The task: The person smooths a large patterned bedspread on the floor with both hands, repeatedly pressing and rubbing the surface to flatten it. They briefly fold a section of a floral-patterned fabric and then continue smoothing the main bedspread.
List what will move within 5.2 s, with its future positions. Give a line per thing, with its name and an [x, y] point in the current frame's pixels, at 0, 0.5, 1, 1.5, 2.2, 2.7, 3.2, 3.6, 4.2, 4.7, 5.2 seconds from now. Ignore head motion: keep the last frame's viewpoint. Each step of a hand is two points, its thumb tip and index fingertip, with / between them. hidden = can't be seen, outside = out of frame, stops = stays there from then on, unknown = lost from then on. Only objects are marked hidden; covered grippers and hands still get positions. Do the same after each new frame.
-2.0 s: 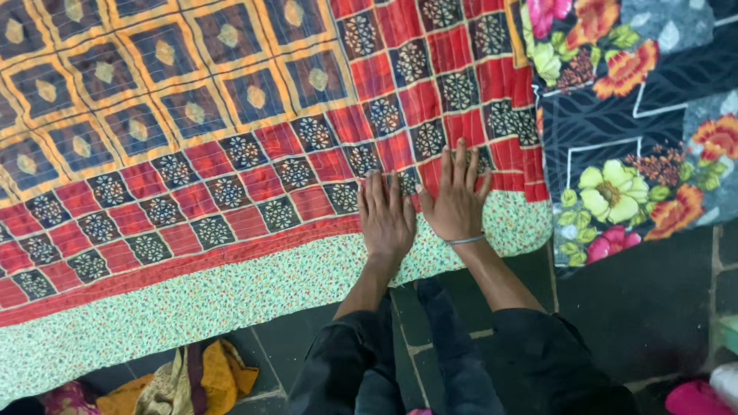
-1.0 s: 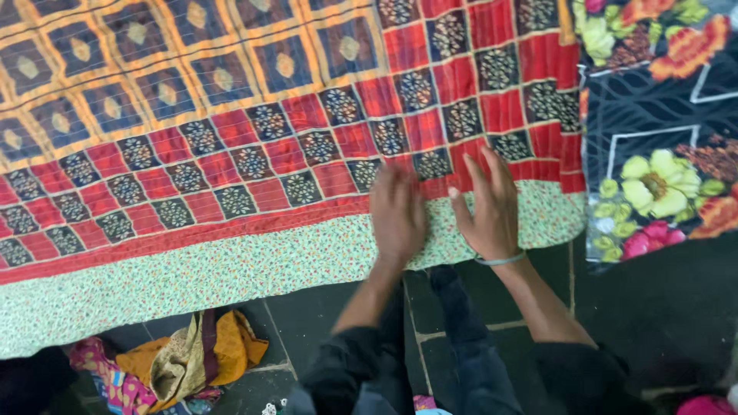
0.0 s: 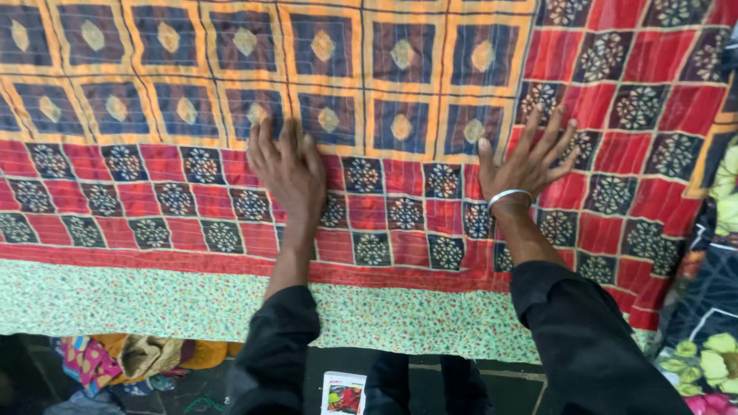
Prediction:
red, navy and orange patterned bedspread: [357, 144] [308, 135] [312, 145] [295, 182] [225, 234] [222, 233] [212, 236] [210, 240] [195, 214] [163, 198] [168, 157]
left hand: [316, 131]/[300, 115] [428, 127]/[415, 85] [252, 147]/[225, 135] [404, 169]/[393, 137] [169, 250]/[147, 236] [296, 271]/[290, 243] [242, 278]/[232, 249] [114, 300]/[97, 291] [232, 264]/[229, 233] [35, 210]/[10, 198] [179, 170]/[167, 143]
right hand: [480, 135]/[541, 104] [481, 143]/[532, 106] [481, 149]/[520, 113] [479, 137]/[524, 104] [316, 214]/[334, 184] [325, 252]/[353, 215] [313, 264]/[348, 231] [214, 330]/[213, 296] [276, 194]/[297, 157] [233, 149]/[258, 124] [220, 145]/[245, 120]

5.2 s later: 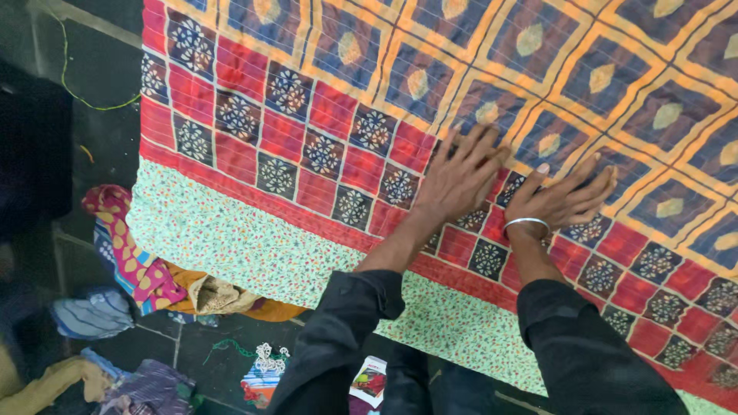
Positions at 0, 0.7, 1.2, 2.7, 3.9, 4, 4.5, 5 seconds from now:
red, navy and orange patterned bedspread: [461, 144] [472, 143] [407, 170] [499, 119] [484, 38] [490, 34] outside [483, 6]
left hand: [491, 172]/[500, 140] [275, 84]/[243, 47] [368, 184]/[364, 148] [365, 9]/outside [364, 21]/outside [365, 26]/outside [381, 54]/[360, 17] [367, 54]/[350, 21]
right hand: [547, 165]/[599, 155] [554, 173]/[608, 160] [556, 178]/[600, 160] [566, 146]/[620, 131] [418, 28]/outside outside outside outside

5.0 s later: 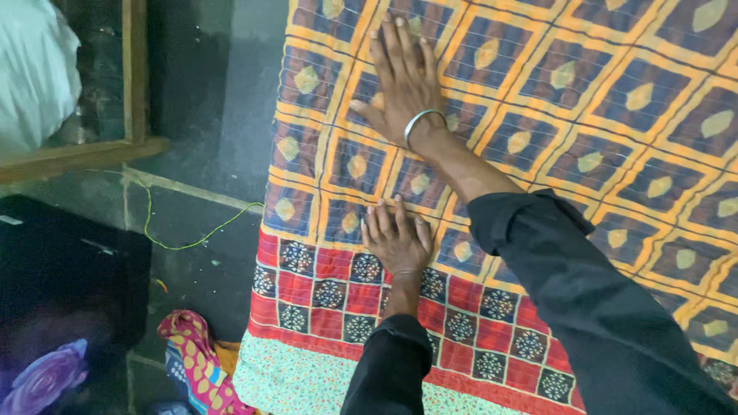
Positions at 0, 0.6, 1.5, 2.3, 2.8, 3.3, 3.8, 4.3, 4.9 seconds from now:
red, navy and orange patterned bedspread: [507, 173] [526, 162] [524, 95] [573, 134] [594, 186] [588, 182] [600, 178] [671, 186] outside
left hand: [417, 215]/[397, 196] [416, 202]/[395, 184] [417, 200]/[395, 183] [429, 195]/[406, 178] [431, 199]/[406, 182] [388, 168]/[369, 155] [478, 72]/[454, 41] [585, 127]/[564, 96] [663, 99]/[646, 54]
right hand: [354, 101]/[378, 32] [653, 123]/outside [326, 15]/outside [733, 71]/outside [484, 256]/[491, 204] outside outside outside outside

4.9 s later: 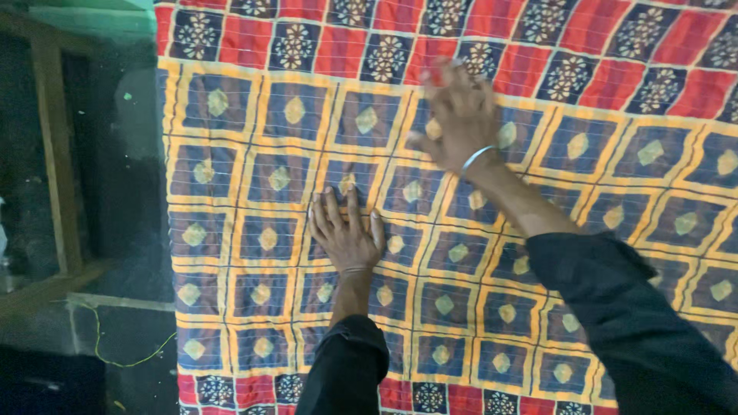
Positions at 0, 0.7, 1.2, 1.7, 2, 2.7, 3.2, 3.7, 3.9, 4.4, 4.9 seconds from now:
red, navy and orange patterned bedspread: [450, 207] [386, 180] [377, 133] [396, 177] [409, 194] [452, 260] [473, 239] [465, 223] [456, 213] [449, 193] [452, 163]
left hand: [373, 213]/[349, 190] [376, 212]/[355, 188] [366, 221]/[350, 202] [361, 219]/[340, 194] [355, 208]/[334, 183] [380, 170]/[352, 147] [333, 154]/[295, 139] [402, 136]/[371, 116] [409, 150]/[379, 133] [427, 164]/[400, 145] [422, 155]/[391, 147]
right hand: [411, 133]/[428, 76] [322, 96]/[378, 32] [178, 92]/[194, 21] [325, 44]/outside [493, 62]/[550, 7] [418, 204]/[436, 156] [598, 165]/[633, 132] [617, 154]/[675, 141] [542, 139]/[600, 112] [418, 142]/[424, 99] [630, 35]/[692, 2]

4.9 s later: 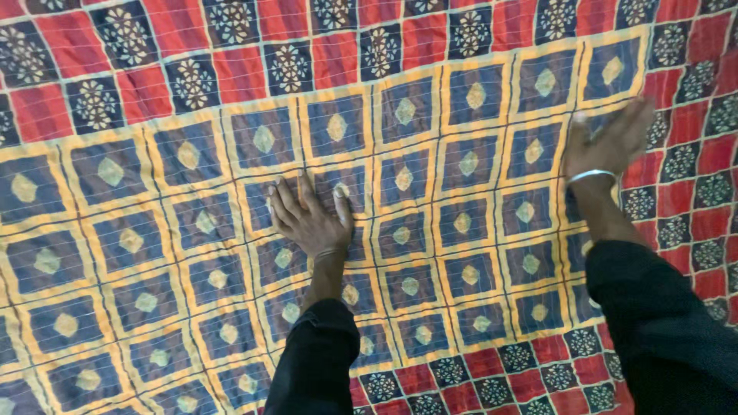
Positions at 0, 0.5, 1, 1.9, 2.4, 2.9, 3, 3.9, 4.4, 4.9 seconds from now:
red, navy and orange patterned bedspread: [369, 207] [369, 217] [376, 238] [452, 270] [454, 273] [442, 258] [427, 240] [467, 289] [459, 296] [480, 292]
left hand: [334, 191]/[300, 174] [345, 195]/[310, 176] [363, 211]/[336, 183] [347, 205]/[323, 180] [365, 123]/[333, 89] [447, 260]/[428, 229] [456, 273]/[435, 241] [453, 280]/[435, 249] [443, 299]/[427, 269] [429, 304]/[418, 282]
right hand: [572, 119]/[634, 102] [560, 72]/[638, 49] [304, 125]/[334, 58] [615, 205]/[669, 187] [667, 237]/[726, 235] [458, 198]/[497, 163] [431, 211]/[459, 169] [657, 272]/[719, 271] [563, 259]/[623, 239] [420, 280]/[441, 242]

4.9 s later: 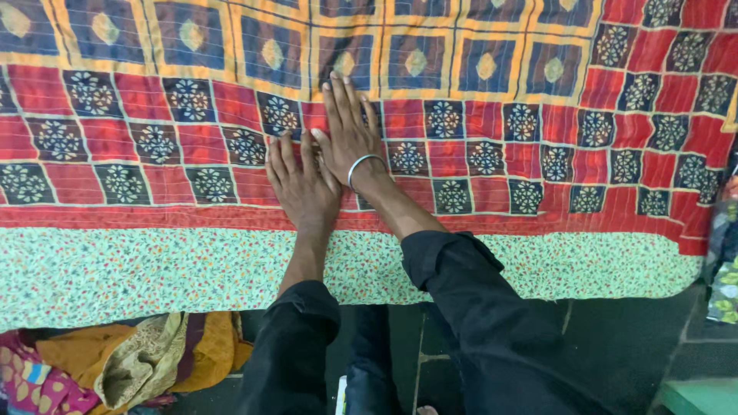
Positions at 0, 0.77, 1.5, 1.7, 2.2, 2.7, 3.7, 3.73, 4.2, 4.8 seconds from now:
red, navy and orange patterned bedspread: [381, 138] [449, 148] [406, 170] [408, 165] [414, 161] [372, 143] [271, 117] [268, 114] [238, 122] [235, 92]
left hand: [322, 156]/[306, 131] [314, 157]/[299, 141] [322, 166]/[302, 146] [323, 164]/[305, 146] [320, 158]/[301, 140] [316, 159]/[295, 140] [313, 163]/[297, 144] [314, 164]/[299, 143] [317, 99]/[311, 63] [2, 87]/outside
right hand: [314, 132]/[331, 81] [589, 146]/[649, 117] [457, 197]/[509, 155] [356, 211]/[378, 166] [512, 239]/[552, 203] [490, 190]/[534, 162] [384, 68]/[422, 32] [384, 68]/[422, 32] [382, 71]/[419, 37] [375, 72]/[410, 38]

